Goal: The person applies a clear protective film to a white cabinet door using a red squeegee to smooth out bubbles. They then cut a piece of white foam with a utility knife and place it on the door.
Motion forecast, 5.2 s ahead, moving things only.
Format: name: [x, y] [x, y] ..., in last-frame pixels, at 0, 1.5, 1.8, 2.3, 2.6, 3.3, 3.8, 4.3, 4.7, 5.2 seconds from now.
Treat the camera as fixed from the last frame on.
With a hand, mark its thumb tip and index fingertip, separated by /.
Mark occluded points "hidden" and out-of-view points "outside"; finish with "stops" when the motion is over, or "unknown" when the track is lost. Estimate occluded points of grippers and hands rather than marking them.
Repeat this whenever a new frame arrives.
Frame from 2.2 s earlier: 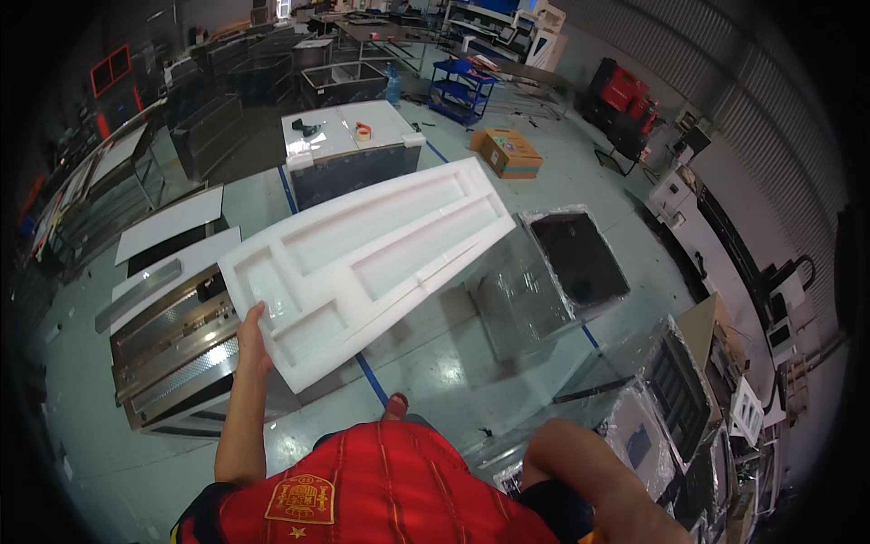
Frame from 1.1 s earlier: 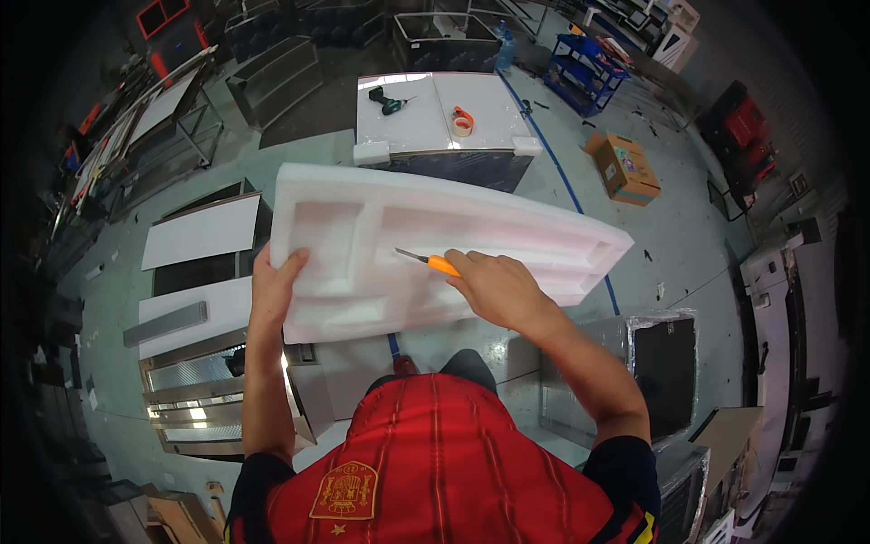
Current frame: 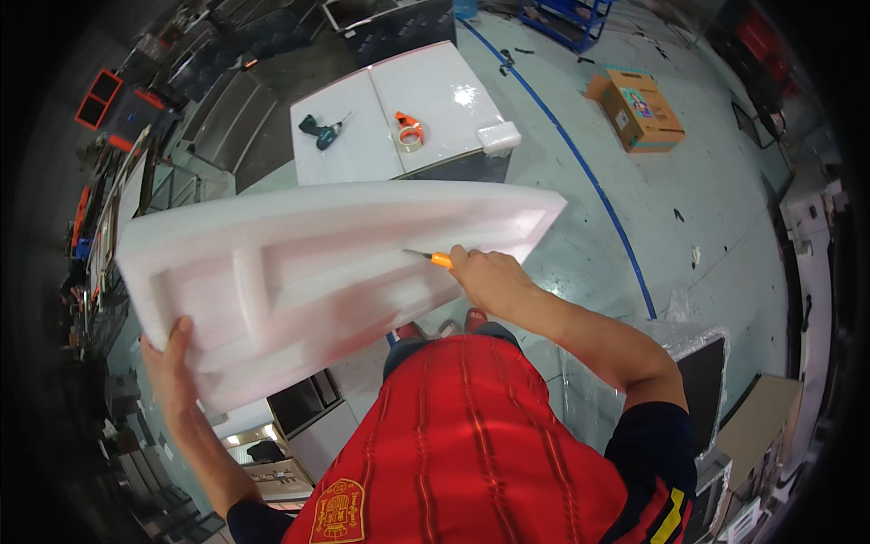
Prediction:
large white molded foam sheet: [340, 279] [379, 246] [412, 262] [408, 265] [394, 261] [404, 247] [404, 250] [431, 272] [442, 283] [458, 275]
yellow utility knife: [439, 258] [505, 159] [469, 166] [481, 176] [472, 211] [467, 186] [460, 191] [465, 255] [468, 277] [464, 278]
left hand: [182, 320]/[172, 310] [175, 284]/[190, 270] [229, 279]/[204, 275] [357, 229]/[350, 209] [350, 216]/[341, 198] [362, 210]/[348, 192] [380, 226]/[345, 210] [417, 278]/[397, 260] [426, 300]/[404, 282] [423, 301]/[408, 285]
right hand: [460, 276]/[469, 269] [501, 170]/[489, 141] [462, 178]/[469, 173] [465, 180]/[476, 175] [474, 231]/[480, 222] [472, 204]/[486, 207] [463, 215]/[476, 213] [469, 272]/[485, 275] [466, 289]/[483, 291] [466, 291]/[477, 293]

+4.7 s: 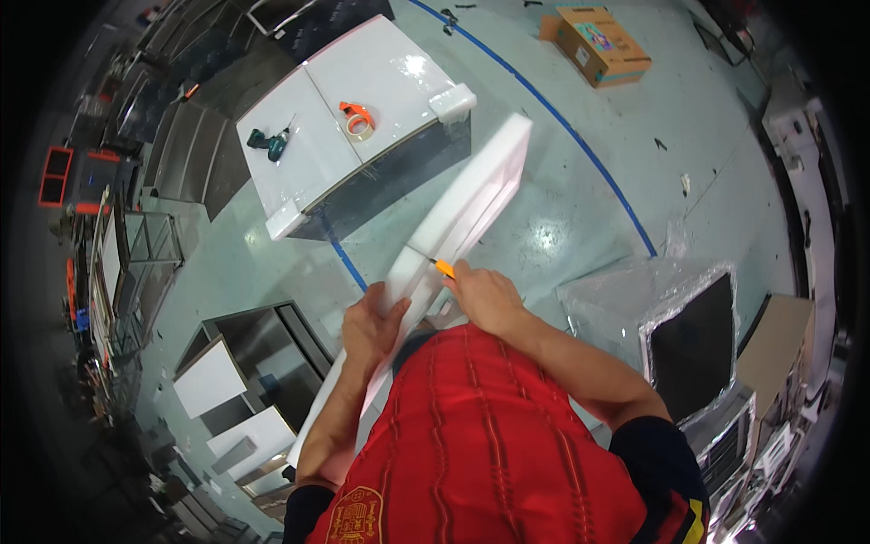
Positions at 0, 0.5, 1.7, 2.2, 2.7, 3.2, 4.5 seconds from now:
large white molded foam sheet: [419, 279] [434, 265] [328, 283] [204, 247] [164, 121] [252, 68] [273, 90]
yellow utility knife: [443, 268] [440, 267] [359, 274] [238, 202] [189, 173] [223, 162] [275, 96]
left hand: [405, 301]/[380, 286] [403, 302]/[385, 288] [311, 303]/[298, 289] [141, 267]/[147, 258] [79, 203]/[86, 189] [157, 120]/[172, 105] [259, 108]/[269, 84]
right hand: [444, 281]/[463, 278] [446, 281]/[458, 279] [367, 283]/[375, 276] [240, 216]/[250, 203] [183, 187]/[189, 176] [215, 169]/[221, 170] [265, 95]/[276, 103]

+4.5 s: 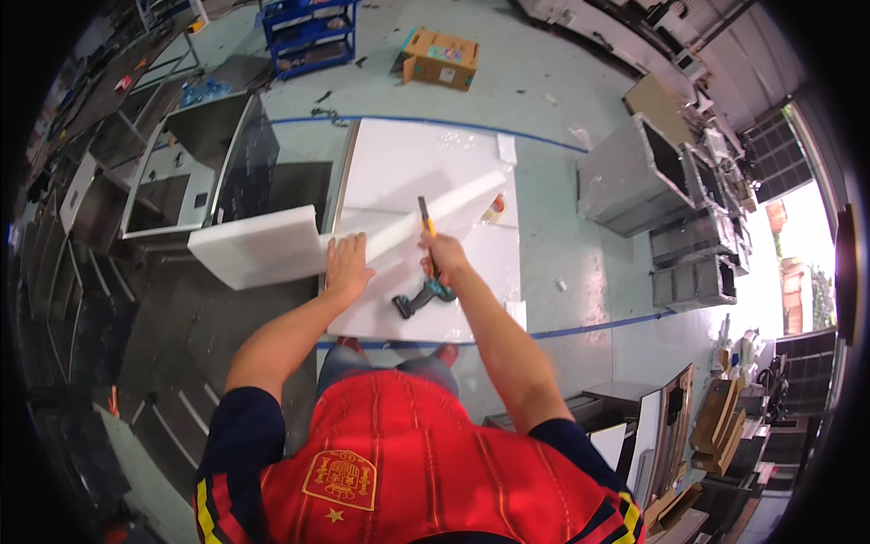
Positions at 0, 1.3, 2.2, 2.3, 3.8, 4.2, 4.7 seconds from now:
large white molded foam sheet: [381, 238] [384, 253] [395, 280] [397, 282] [599, 189] [588, 317] [545, 331]
yellow utility knife: [430, 227] [408, 247] [428, 315] [463, 313] hidden [555, 444] [498, 436]
small square white foam piece: hidden hidden [362, 167] [348, 175] [344, 336] [347, 297] [323, 319]
left hand: [375, 274]/[365, 237] [387, 238]/[377, 220] [371, 139]/[362, 131] [332, 141]/[332, 147] [335, 327]/[323, 317] [337, 289]/[323, 278] [321, 311]/[311, 308]
right hand: [422, 232]/[421, 240] [404, 264]/[414, 269] [417, 322]/[427, 326] [452, 317]/[461, 322] [655, 346]/[640, 327] [574, 435]/[566, 421] [512, 424]/[510, 418]

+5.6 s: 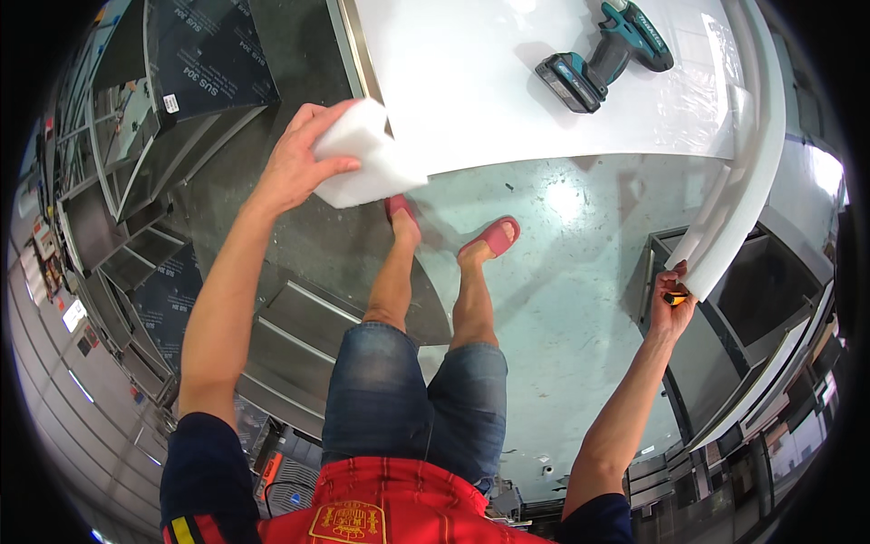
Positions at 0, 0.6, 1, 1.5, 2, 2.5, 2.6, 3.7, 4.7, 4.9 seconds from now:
large white molded foam sheet: [745, 156] [731, 200] [622, 197] stops
yellow utility knife: [674, 296] [644, 307] [489, 255] [483, 159] [503, 175] [494, 176] [491, 180] [350, 249] [454, 184] [438, 175]
small square white foam piece: [367, 156] [394, 151] [375, 153] [410, 132] [417, 132] [411, 125] [408, 126] [304, 170] [383, 159] [395, 167]
left hand: [357, 162]/[356, 105] [410, 175]/[459, 170] [357, 139]/[352, 122] [374, 116]/[380, 116] [380, 117]/[385, 112] [399, 118]/[386, 114] [407, 119]/[383, 113] [274, 189]/[308, 156] [369, 169]/[358, 130] [399, 178]/[369, 121]
right hand: [697, 283]/[691, 263] [667, 295]/[652, 285] [465, 237]/[478, 214] [458, 170]/[478, 144] [469, 179]/[485, 169] [459, 173]/[469, 183] [457, 173]/[467, 182] [334, 262]/[347, 240] [445, 214]/[463, 182] [430, 206]/[455, 168]

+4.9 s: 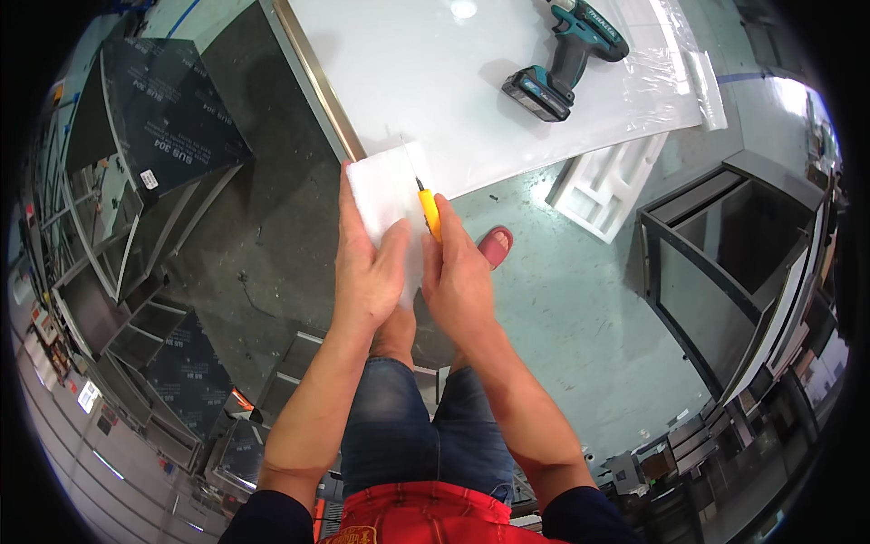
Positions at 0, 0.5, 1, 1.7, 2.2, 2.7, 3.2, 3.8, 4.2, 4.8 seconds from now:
yellow utility knife: [430, 209] [420, 201] [417, 189] [436, 281] [422, 478] [435, 494] [533, 457] [568, 483] [613, 405] [530, 398]
small square white foam piece: [389, 211] [395, 227] [386, 233] [378, 311] [403, 447] [387, 488] [438, 536] [488, 533] [515, 543] [415, 354]
thin white foam strip: hidden hidden hidden hidden hidden hidden hidden hidden [542, 142] [502, 214]
left hand: [395, 221]/[353, 170] [391, 175]/[387, 148] [400, 175]/[384, 162] [359, 278]/[360, 232] [362, 443]/[350, 398] [342, 492]/[307, 474] outside outside outside [342, 322]/[359, 318]
right hand: [429, 240]/[444, 199] [420, 235]/[440, 192] [421, 236]/[446, 197] [440, 313]/[459, 263] [444, 467]/[461, 435] [475, 474]/[488, 462] [533, 450]/[549, 442] [567, 469]/[582, 460] [598, 412]/[607, 400] [494, 397]/[534, 357]

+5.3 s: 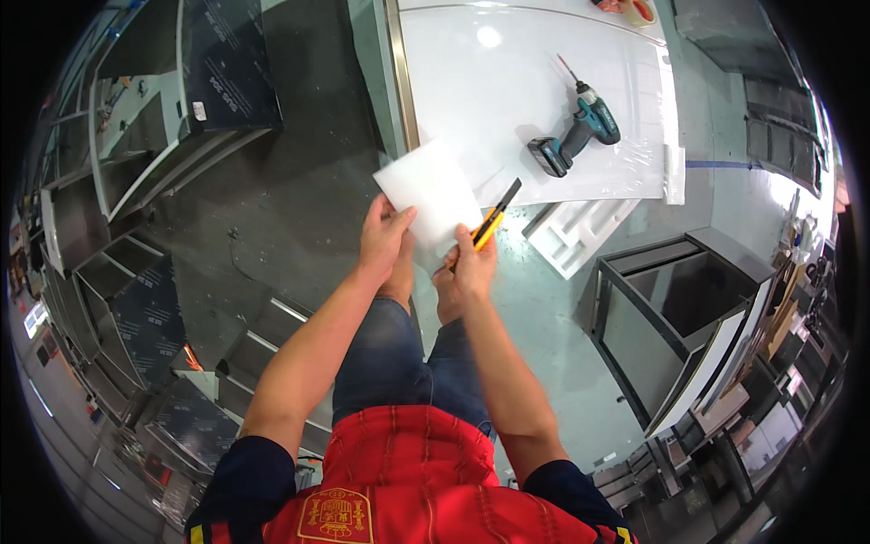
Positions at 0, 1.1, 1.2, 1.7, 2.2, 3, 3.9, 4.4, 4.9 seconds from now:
yellow utility knife: [489, 224] [491, 232] [498, 199] [493, 127] stops
small square white foam piece: [430, 194] [421, 187] [416, 187] [402, 172] [393, 162] [411, 161] [407, 166] [404, 174] [359, 197]
left hand: [402, 201]/[401, 193] [423, 177]/[380, 162] [423, 174]/[369, 155] [404, 155]/[370, 142] [392, 141]/[354, 136] [413, 150]/[415, 161] [416, 136]/[402, 152] [416, 128]/[398, 148] [377, 143]/[371, 133]
right hand: [462, 226]/[469, 229] [468, 243]/[486, 229] [481, 221]/[504, 201] [448, 227]/[463, 220] [410, 200]/[402, 202] [447, 199]/[443, 193] [442, 199]/[443, 186] [409, 216]/[406, 206] [383, 237]/[396, 220]

